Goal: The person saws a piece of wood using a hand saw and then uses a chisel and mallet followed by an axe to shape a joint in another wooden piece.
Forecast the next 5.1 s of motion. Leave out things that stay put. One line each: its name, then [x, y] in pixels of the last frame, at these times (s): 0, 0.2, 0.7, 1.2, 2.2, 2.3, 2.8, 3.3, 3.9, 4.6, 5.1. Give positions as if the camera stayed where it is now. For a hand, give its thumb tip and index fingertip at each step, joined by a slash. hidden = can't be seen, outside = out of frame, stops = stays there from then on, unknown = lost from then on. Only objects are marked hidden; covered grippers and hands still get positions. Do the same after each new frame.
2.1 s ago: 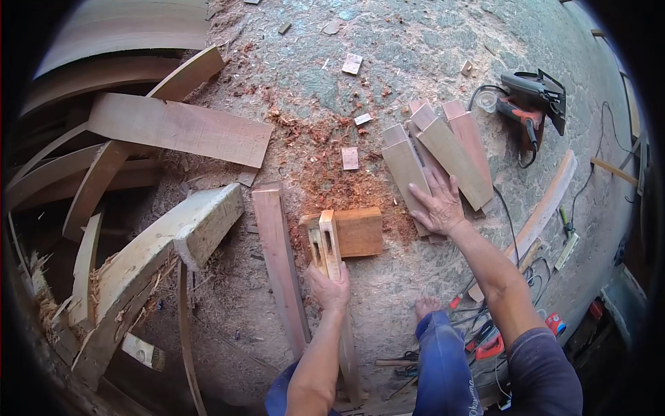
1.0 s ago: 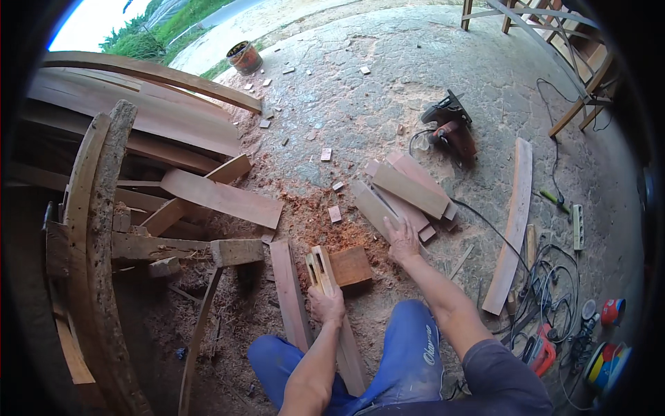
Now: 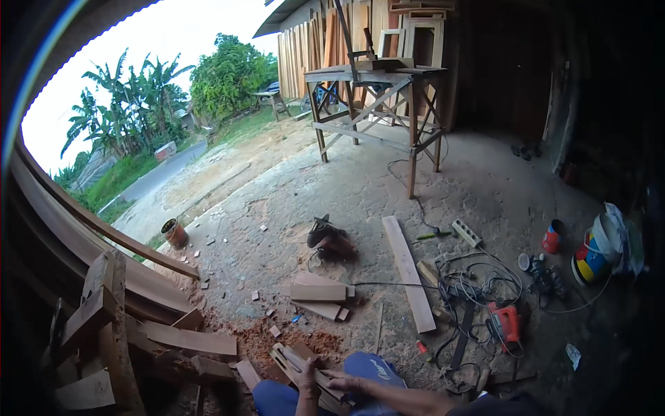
short tan plank with tenons: [312, 374] [295, 372] [267, 383] [271, 380] outside outside [264, 410] [235, 381] [247, 400] [253, 399] [255, 399]
thin wooden stick: [379, 328] [379, 328] [379, 328] [379, 328] [379, 328] [379, 328] [372, 323] [311, 335] hidden hidden [286, 328]
left hand: [311, 359]/[300, 353] [270, 355]/[289, 352] [239, 368]/[259, 361] [247, 362]/[264, 356] [278, 409]/[304, 398] [282, 410]/[309, 403] [232, 403]/[250, 392] [215, 376]/[226, 372] [244, 398]/[236, 392] [251, 396]/[240, 390] [244, 398]/[248, 387]
right hand: [338, 370]/[331, 363] [350, 365]/[351, 350] [396, 393]/[402, 376] [404, 393]/[407, 380] [386, 409]/[384, 402] [390, 389]/[390, 384] [372, 351]/[371, 335] [314, 336]/[315, 333] [271, 348]/[271, 344] [283, 359]/[283, 354] [282, 353]/[283, 351]

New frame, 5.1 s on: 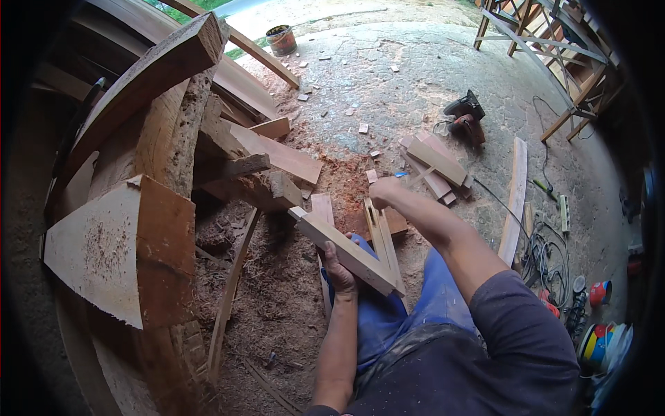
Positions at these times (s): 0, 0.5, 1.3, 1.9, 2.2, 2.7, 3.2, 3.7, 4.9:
short tan plank with tenons: [346, 253] [334, 247] [364, 248] [400, 293] [379, 282] [299, 265] [311, 290] [320, 288] [359, 219]
thin wooden stick: [407, 183] [426, 281] [459, 269] [528, 207] [497, 229] [452, 242] [498, 268] stops
hand saw with wooden handle: hidden hidden hidden hidden hidden [62, 178] [62, 178] [68, 171] [464, 175]
left hand: [326, 244]/[333, 231] [293, 253]/[313, 221] [326, 230]/[366, 213] [406, 261]/[417, 283] [378, 264]/[391, 274] [317, 266]/[285, 246] [334, 276]/[305, 261] [336, 272]/[321, 256] [367, 230]/[356, 198]
right hand: [382, 207]/[382, 204] [408, 273]/[409, 280] [434, 263]/[435, 268] [481, 248]/[482, 242] [471, 242]/[471, 238] [447, 251]/[445, 234] [145, 66]/[107, 64] [93, 130]/[75, 132] [475, 247]/[487, 220]

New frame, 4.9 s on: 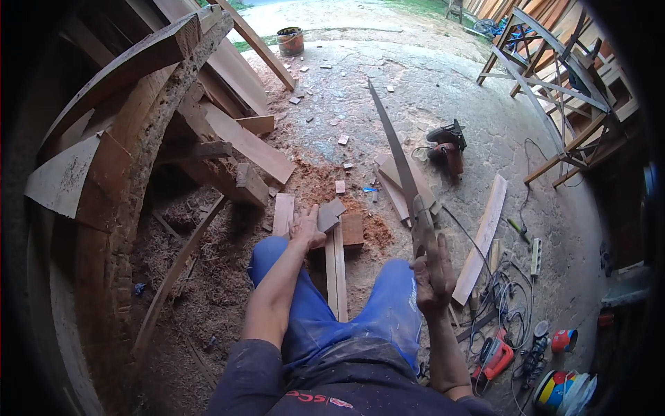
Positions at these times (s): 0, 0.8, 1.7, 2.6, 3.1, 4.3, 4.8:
hand saw with wooden handle: [409, 192] [372, 244] [375, 243] [338, 198] [344, 195] [379, 256] [382, 257]
left hand: [320, 237]/[315, 206] [345, 212]/[336, 199] [343, 208]/[336, 201] [333, 196]/[334, 203] [342, 203]/[338, 210] [338, 195]/[340, 206] [332, 197]/[333, 206]
right hand: [414, 267]/[431, 241] [393, 302]/[395, 282] [401, 310]/[403, 287] [352, 244]/[354, 221] [356, 244]/[358, 219] [404, 320]/[403, 296] [417, 323]/[417, 294]

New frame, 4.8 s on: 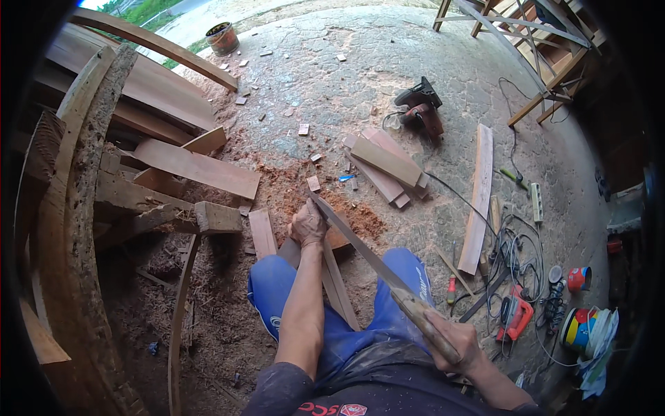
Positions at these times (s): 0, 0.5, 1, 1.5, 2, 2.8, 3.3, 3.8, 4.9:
short tan plank with tenons: [295, 244] [295, 243] [299, 241] [296, 239] [291, 226] [311, 211] [288, 217] [292, 232] [292, 235]
hand saw with wooden handle: [381, 270] [384, 269] [387, 268] [385, 261] [396, 272] [411, 231] [421, 237] [390, 269] [357, 248]
left hand: [312, 198]/[315, 206] [309, 196]/[316, 205] [316, 194]/[324, 205] [306, 194]/[312, 202] [287, 211]/[273, 205] [282, 206]/[284, 202] [285, 185]/[282, 197] [312, 204]/[307, 198] [317, 199]/[314, 197]
right hand: [432, 333]/[427, 307] [431, 333]/[426, 310] [433, 331]/[427, 308] [429, 323]/[425, 299] [424, 312]/[424, 286] [441, 296]/[452, 279] [448, 302]/[456, 282] [409, 310]/[412, 290] [399, 311]/[400, 292]

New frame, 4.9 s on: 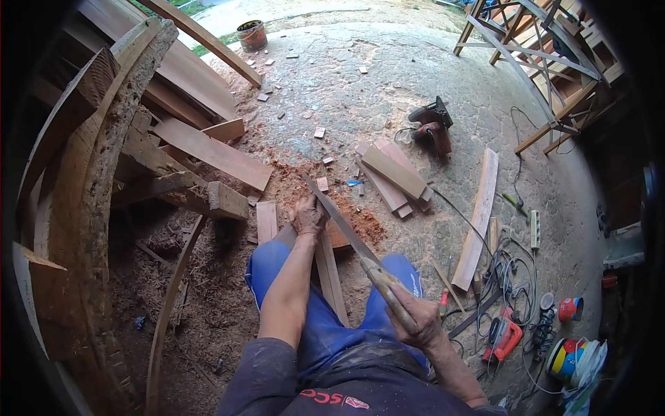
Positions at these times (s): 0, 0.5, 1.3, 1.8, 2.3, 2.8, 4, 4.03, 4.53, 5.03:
hand saw with wooden handle: [356, 244] [358, 242] [327, 208] [331, 209] [332, 215] [341, 222] [373, 245] [363, 231] [361, 230] [368, 240]
right hand: [391, 309]/[393, 289] [392, 310]/[394, 285] [353, 259]/[351, 228] [354, 263]/[352, 235] [358, 272]/[354, 245] [364, 275]/[360, 248] [408, 316]/[402, 291] [391, 294]/[384, 267] [391, 295]/[385, 269] [398, 305]/[390, 278]

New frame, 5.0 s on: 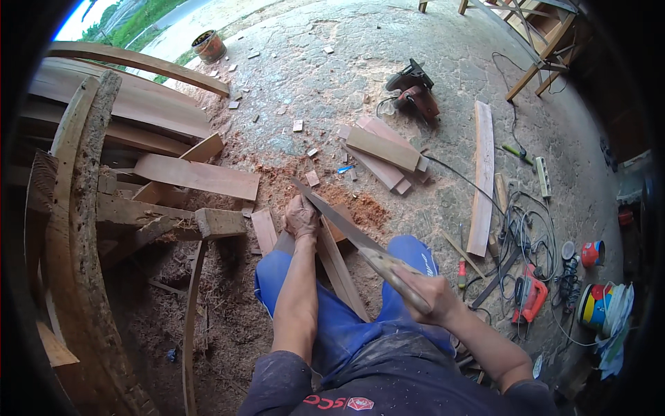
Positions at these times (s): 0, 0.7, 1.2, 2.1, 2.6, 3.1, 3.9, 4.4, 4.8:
short tan plank with tenons: [290, 236] [288, 239] [266, 234] [252, 257] stops
short tan plank with tenons: [382, 149] [382, 149] [382, 149] [378, 145] [314, 222] [294, 224] [309, 220] [298, 226] [295, 232]
hand saw with wooden handle: [359, 240] [336, 221] [373, 201] [357, 189] [357, 189] [377, 200] [380, 205] [375, 260] [356, 253]
left hand: [304, 195]/[306, 203] [302, 197]/[303, 202] [275, 226]/[245, 205] [322, 246]/[285, 226] [333, 219]/[335, 192] [310, 223]/[288, 199] [321, 199]/[311, 185] [317, 194]/[316, 196] [315, 193]/[315, 196]
right hand: [410, 294]/[395, 270] [389, 266]/[375, 247] [409, 239]/[393, 237] [410, 155]/[410, 159] [369, 190]/[367, 196] [427, 238]/[423, 221] [419, 250]/[423, 217] [406, 297]/[408, 272] [400, 304]/[402, 278]

